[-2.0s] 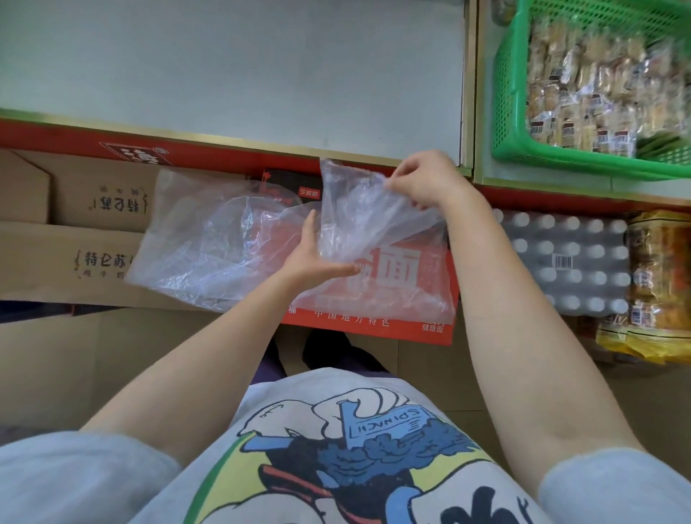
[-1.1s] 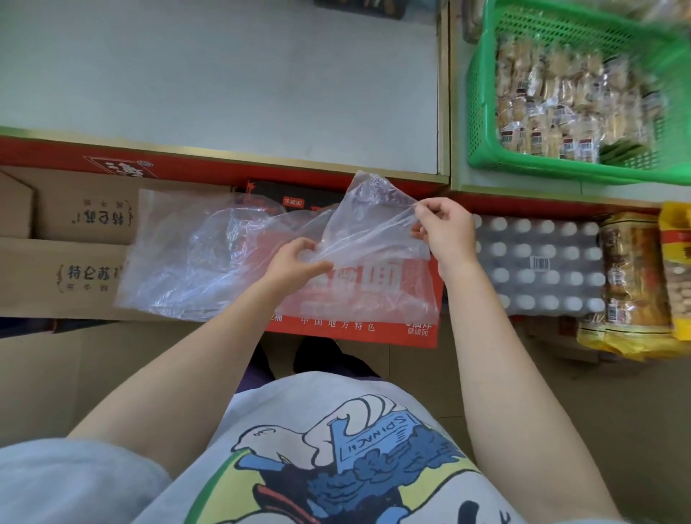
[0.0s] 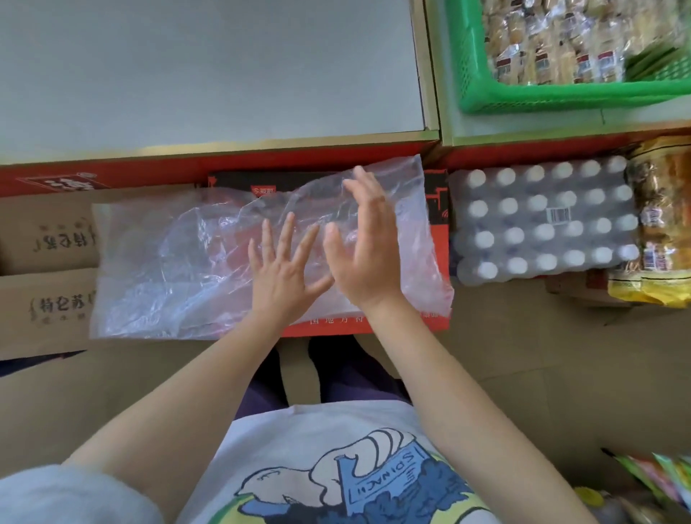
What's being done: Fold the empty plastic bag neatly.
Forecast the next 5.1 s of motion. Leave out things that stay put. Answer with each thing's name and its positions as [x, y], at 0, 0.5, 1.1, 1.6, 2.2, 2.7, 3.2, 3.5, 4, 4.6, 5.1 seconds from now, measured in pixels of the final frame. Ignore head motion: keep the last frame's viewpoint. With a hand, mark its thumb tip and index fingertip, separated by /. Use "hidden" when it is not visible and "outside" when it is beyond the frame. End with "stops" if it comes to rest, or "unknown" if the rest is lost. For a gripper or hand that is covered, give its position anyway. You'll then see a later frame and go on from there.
clear plastic bag: [275, 257] [274, 257] [278, 244] [276, 251] [271, 254] [226, 257] [274, 249] [331, 245] [337, 245] [336, 245] [366, 241]
left hand: [334, 273]/[312, 224] [264, 231]/[263, 205] [228, 207]/[222, 187] [198, 242]/[189, 223] [108, 253]/[105, 261] [79, 256]/[80, 235] [155, 205]/[182, 210] [291, 263]/[281, 216] [286, 247]/[277, 212] [240, 252]/[228, 243] [306, 221]/[330, 220]
right hand: [334, 221]/[347, 184] [392, 237]/[394, 206] [331, 198]/[339, 162] [332, 240]/[341, 205] [204, 277]/[214, 234] [176, 265]/[199, 221] [253, 233]/[254, 232] [322, 232]/[342, 227] [307, 250]/[314, 216] [277, 245]/[288, 203] [307, 240]/[320, 226]

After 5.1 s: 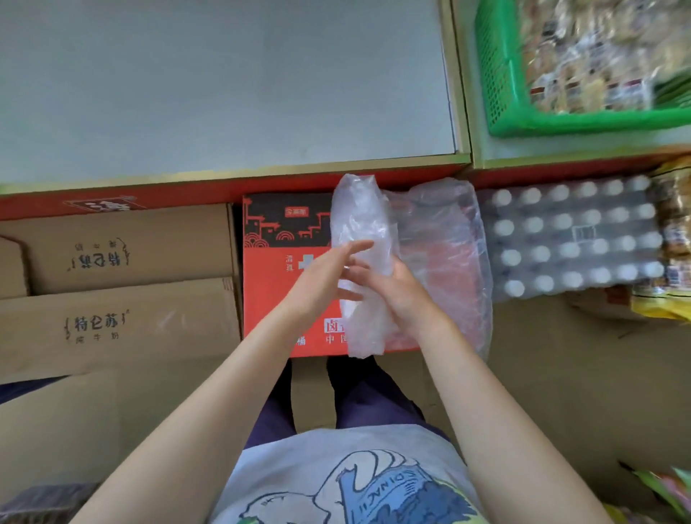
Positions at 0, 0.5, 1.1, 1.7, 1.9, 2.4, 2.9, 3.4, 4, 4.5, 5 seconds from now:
clear plastic bag: [408, 265] [413, 264] [404, 264] [428, 270] [377, 282] [391, 284] [392, 282] [394, 283] [414, 274] [384, 202] [30, 98]
left hand: [351, 246]/[373, 244] [381, 270]/[375, 230] [347, 263]/[334, 231] [363, 243]/[369, 257] [337, 246]/[348, 241] [391, 308]/[383, 249] [368, 321]/[376, 249] [370, 307]/[358, 242] [404, 269]/[411, 258] [384, 217]/[377, 81] outside
right hand: [350, 264]/[359, 249] [388, 250]/[395, 230] [371, 278]/[383, 241] [358, 301]/[383, 251] [362, 279]/[361, 260] [404, 284]/[432, 250] [389, 329]/[412, 246] [393, 322]/[424, 251] [412, 307]/[461, 235] [408, 240]/[446, 118] outside

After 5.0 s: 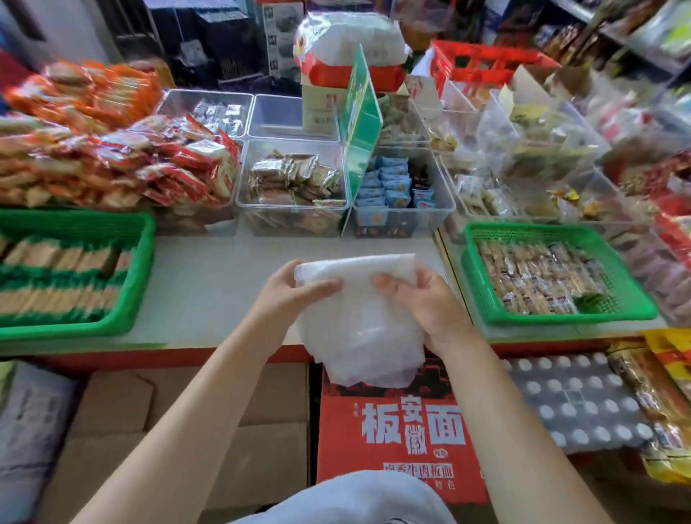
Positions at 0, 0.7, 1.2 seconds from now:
clear plastic bag: [360, 319] [318, 260] [324, 294]
left hand: [347, 287]/[329, 273] [310, 268]/[280, 232] [327, 297]/[320, 280]
right hand: [374, 279]/[379, 271] [331, 267]/[347, 259] [341, 289]/[349, 270]

